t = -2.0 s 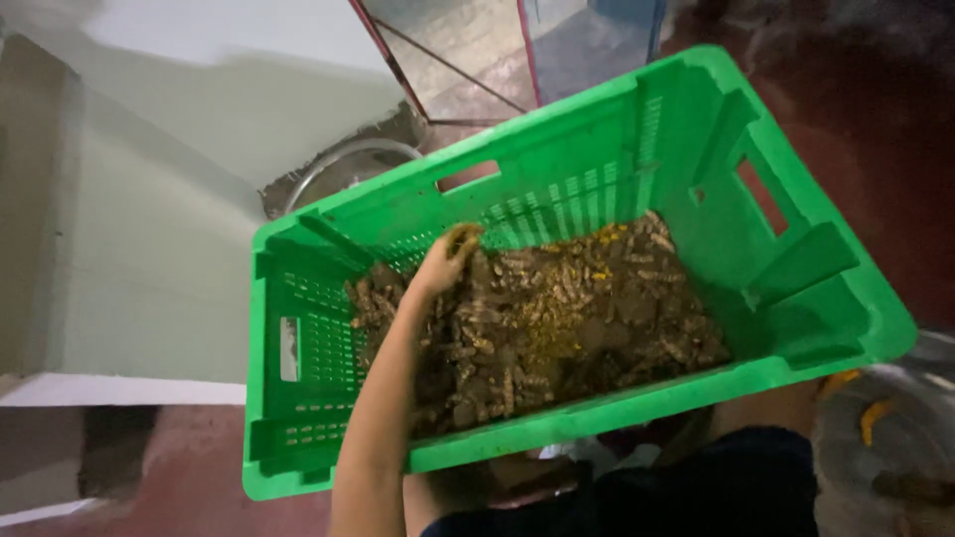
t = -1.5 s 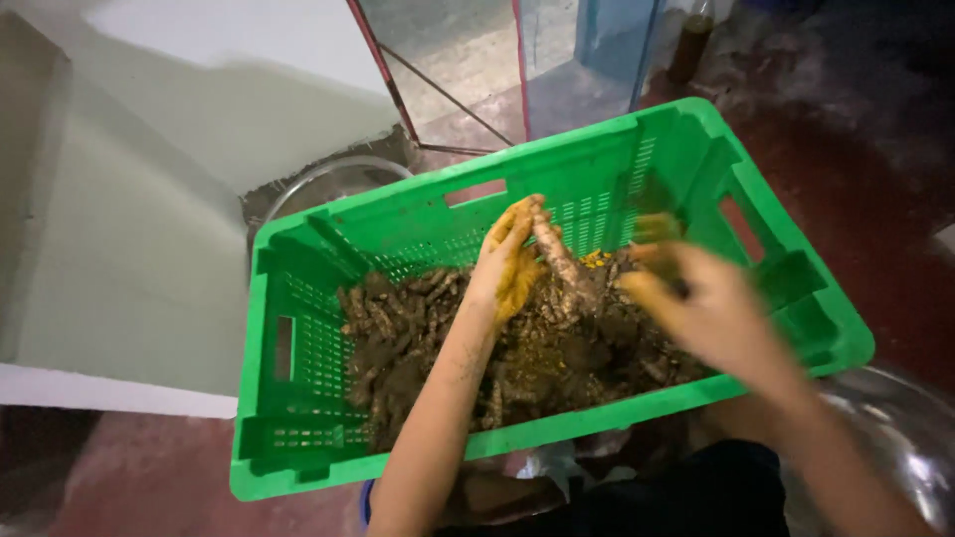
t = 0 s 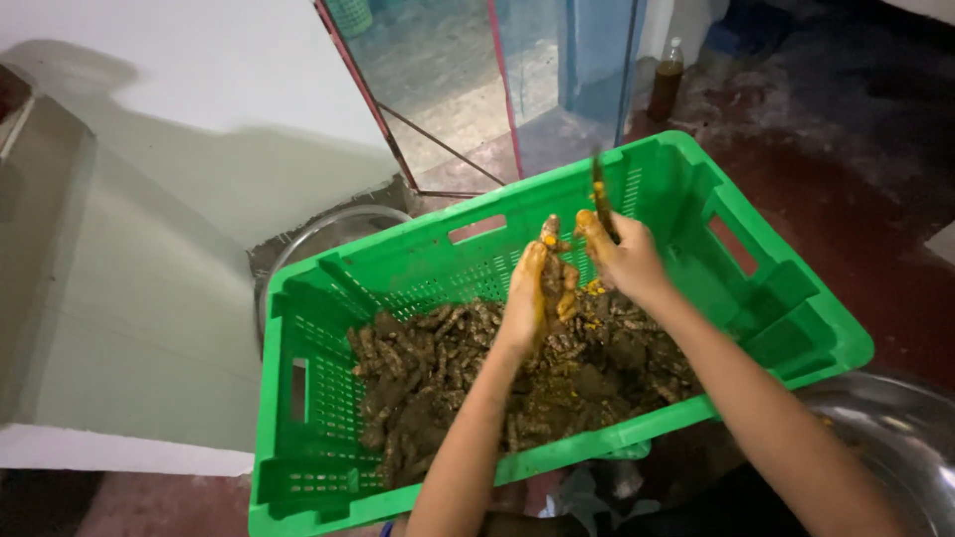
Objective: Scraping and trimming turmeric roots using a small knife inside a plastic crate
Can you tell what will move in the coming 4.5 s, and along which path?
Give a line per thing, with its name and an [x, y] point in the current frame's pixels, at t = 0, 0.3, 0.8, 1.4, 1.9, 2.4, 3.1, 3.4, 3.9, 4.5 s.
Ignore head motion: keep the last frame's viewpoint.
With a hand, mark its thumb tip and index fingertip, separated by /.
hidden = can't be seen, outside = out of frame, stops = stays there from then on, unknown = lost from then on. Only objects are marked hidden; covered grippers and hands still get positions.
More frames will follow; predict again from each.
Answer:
long curved turmeric root: [552, 265] [540, 273] [535, 264] [572, 264] [578, 249] [528, 222] [536, 221] [538, 231] [537, 219] [554, 230]
small knife: [603, 206] [564, 235] [590, 264] [614, 231] [640, 222] hidden hidden hidden hidden [537, 257]
left hand: [541, 245]/[562, 252] [542, 247]/[552, 239] [523, 247]/[535, 263] [577, 270]/[566, 261] [565, 297]/[564, 253] [522, 249]/[531, 232] [522, 252]/[525, 227] [525, 258]/[528, 236] [525, 250]/[528, 229] [537, 254]/[551, 249]
right hand: [586, 222]/[589, 247] [574, 253]/[577, 240] [563, 263]/[573, 240] [580, 228]/[588, 241] [612, 205]/[611, 229] [567, 275]/[562, 265] [582, 258]/[569, 245] [577, 287]/[560, 272] [577, 254]/[565, 235] [563, 268]/[576, 264]

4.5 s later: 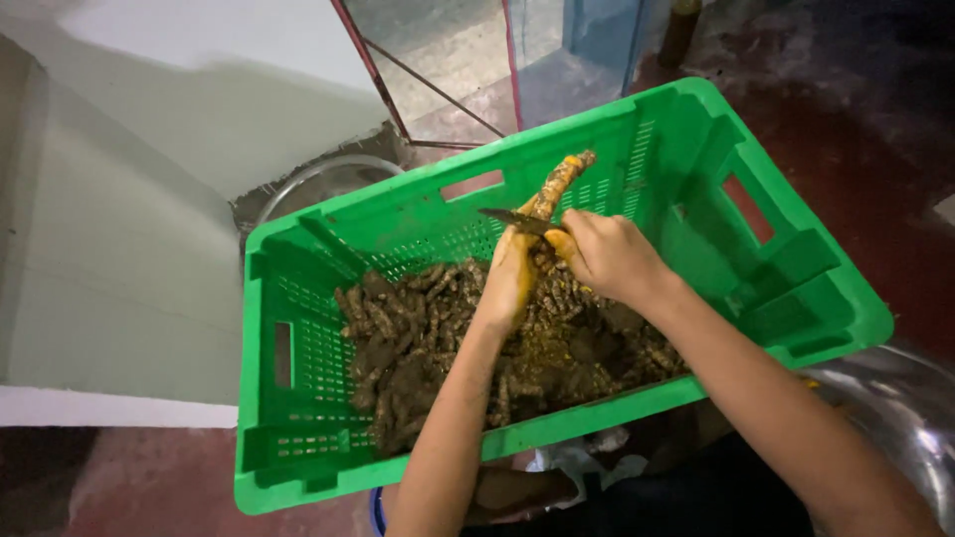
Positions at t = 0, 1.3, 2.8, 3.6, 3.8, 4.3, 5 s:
long curved turmeric root: [549, 194] [542, 197] [533, 204] [558, 203] [566, 221] [556, 204] [544, 204]
small knife: [530, 224] [523, 220] [595, 171] [606, 138] [622, 148] [539, 219] [539, 215]
left hand: [529, 222]/[546, 216] [520, 230]/[531, 225] [526, 231]/[526, 220] [535, 228]/[545, 205] [542, 225]/[561, 219] [545, 222]/[550, 201] [531, 230]/[532, 218]
right hand: [558, 238]/[572, 231] [553, 236]/[564, 236] [600, 196]/[617, 212] [603, 165]/[595, 192] [600, 175]/[595, 191] [568, 232]/[578, 227] [553, 230]/[577, 209]

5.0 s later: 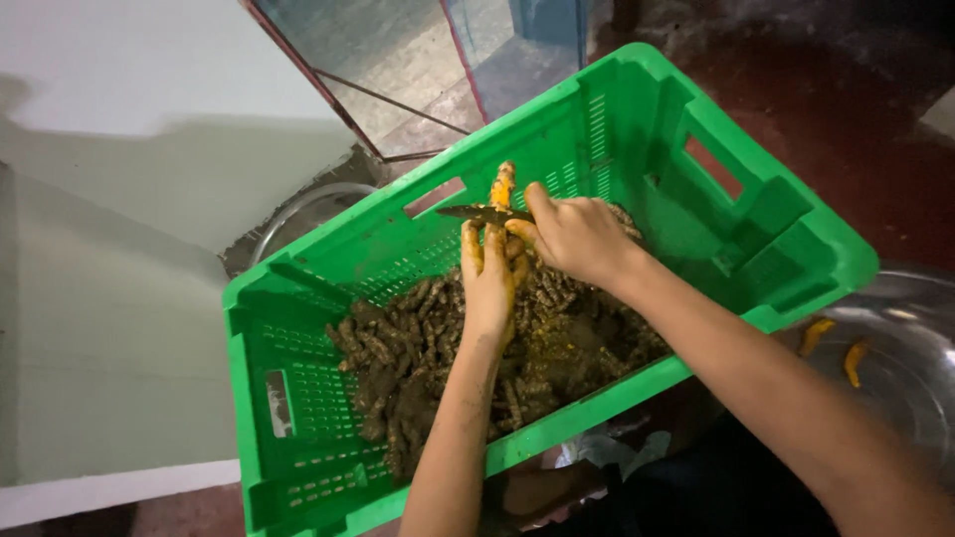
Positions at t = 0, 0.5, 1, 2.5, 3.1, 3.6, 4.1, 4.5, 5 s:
long curved turmeric root: [500, 201] [500, 214] [503, 240] [506, 232] [492, 229] [501, 227] [506, 215] [499, 228] [506, 231]
small knife: [495, 215] [495, 217] [517, 201] [490, 243] [489, 236] [492, 235] [491, 223] [521, 188] [516, 205]
left hand: [492, 230]/[492, 218] [491, 235]/[496, 222] [499, 248]/[496, 231] [515, 251]/[498, 228] [498, 253]/[493, 243] [502, 255]/[498, 241] [503, 248]/[497, 232] [501, 253]/[494, 237] [509, 254]/[504, 234]
right hand: [511, 226]/[533, 200] [518, 224]/[538, 193] [534, 212]/[553, 192] [518, 251]/[538, 226] [517, 239]/[531, 211] [518, 244]/[537, 222] [522, 238]/[538, 211] [546, 205]/[567, 192] [540, 214]/[557, 208]

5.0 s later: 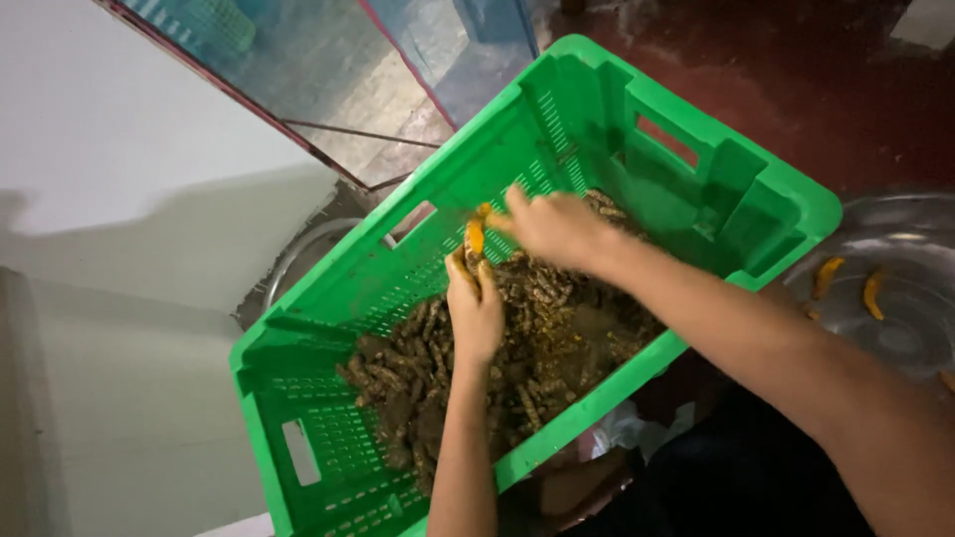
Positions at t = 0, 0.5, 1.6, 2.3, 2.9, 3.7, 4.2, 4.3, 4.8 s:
small knife: [477, 216] [475, 203] [455, 251] [455, 239] [496, 180] [456, 246] [452, 244] [454, 247] [506, 200]
left hand: [480, 265]/[472, 246] [478, 265]/[464, 255] [471, 257]/[457, 242] [483, 263]/[466, 252] [477, 270]/[451, 253] [472, 260]/[471, 269] [461, 263]/[472, 276] [462, 261]/[475, 275] [455, 264]/[466, 271]
right hand: [501, 221]/[519, 210] [499, 213]/[520, 190] [489, 251]/[513, 234] [489, 243]/[502, 213] [511, 194]/[546, 170] [484, 246]/[500, 216] [485, 248]/[502, 228] [487, 244]/[503, 227] [515, 202]/[541, 196]

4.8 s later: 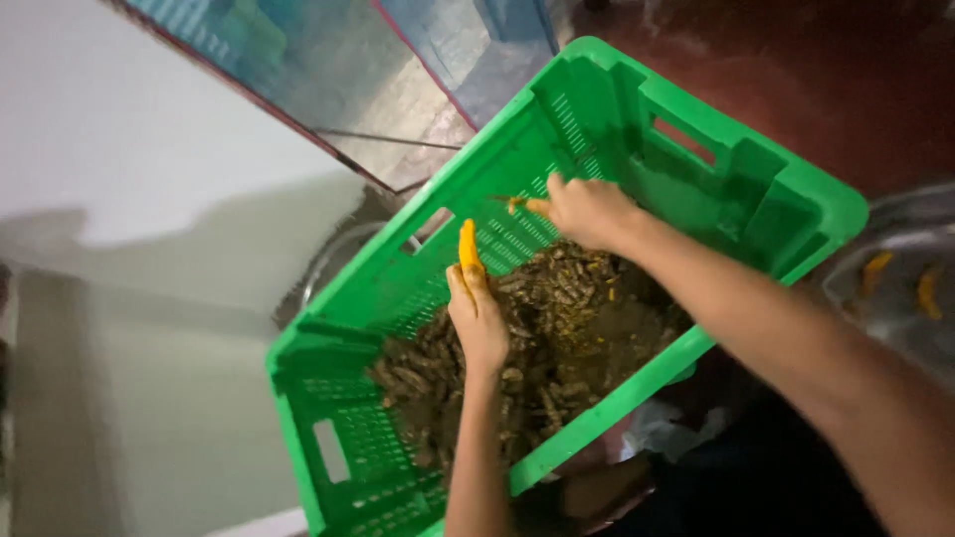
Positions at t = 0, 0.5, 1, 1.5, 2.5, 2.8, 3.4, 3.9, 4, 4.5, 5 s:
long curved turmeric root: [469, 251] [487, 249] [482, 252] [486, 252] [482, 253] [485, 251] [476, 258] [479, 250] [481, 251] [497, 264] [494, 292]
small knife: [515, 201] [471, 267] [475, 255] [508, 193] [488, 209] [474, 248] [476, 243] [472, 268] [476, 259] [489, 265] [491, 278]
left hand: [465, 268]/[477, 274] [498, 271]/[486, 275] [498, 272]/[483, 270] [497, 276]/[482, 274] [491, 275]/[477, 273] [496, 277]/[482, 273] [493, 273]/[468, 268] [498, 275]/[491, 271] [498, 276]/[490, 270] [509, 281]/[505, 279] [502, 312]/[498, 306]
right hand: [523, 204]/[550, 196] [502, 261]/[514, 231] [499, 251]/[521, 221] [529, 204]/[546, 174] [509, 219]/[530, 206] [500, 248]/[522, 227] [503, 241]/[520, 223] [495, 262]/[514, 238] [496, 256]/[514, 231] [509, 263]/[521, 234] [496, 280]/[526, 257]

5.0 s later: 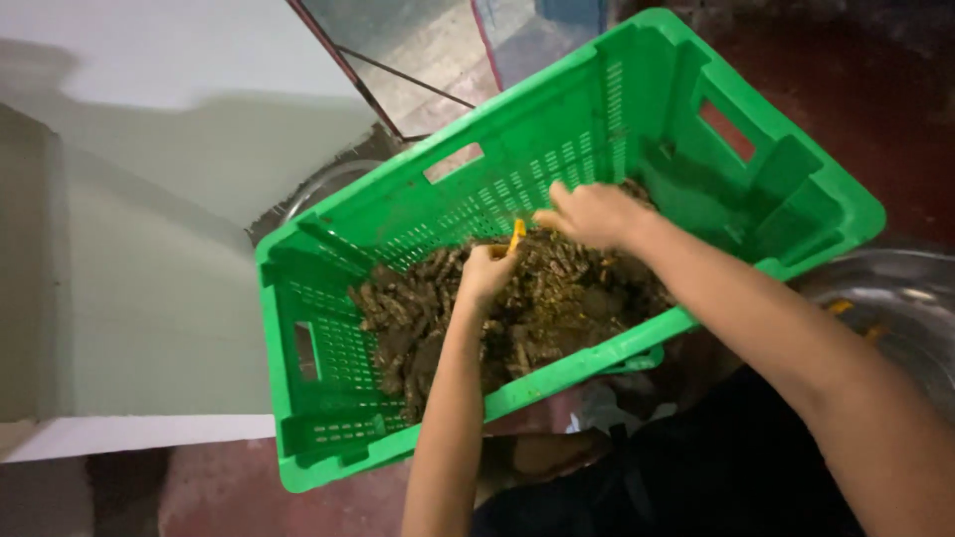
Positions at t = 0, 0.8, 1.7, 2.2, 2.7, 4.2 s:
long curved turmeric root: [516, 237] [515, 209] [513, 206] [519, 204] stops
small knife: [528, 215] [508, 220] [507, 214] [524, 190] [519, 194] [552, 160]
left hand: [519, 257]/[515, 252] [523, 228]/[527, 231] [521, 236]/[518, 227] [528, 232]/[523, 220] [527, 220]/[531, 215] [523, 222]/[529, 220]
right hand: [536, 216]/[565, 205] [537, 217]/[551, 194] [530, 216]/[545, 189] [539, 194]/[556, 171] [536, 193]/[555, 180] [565, 166]/[592, 145]

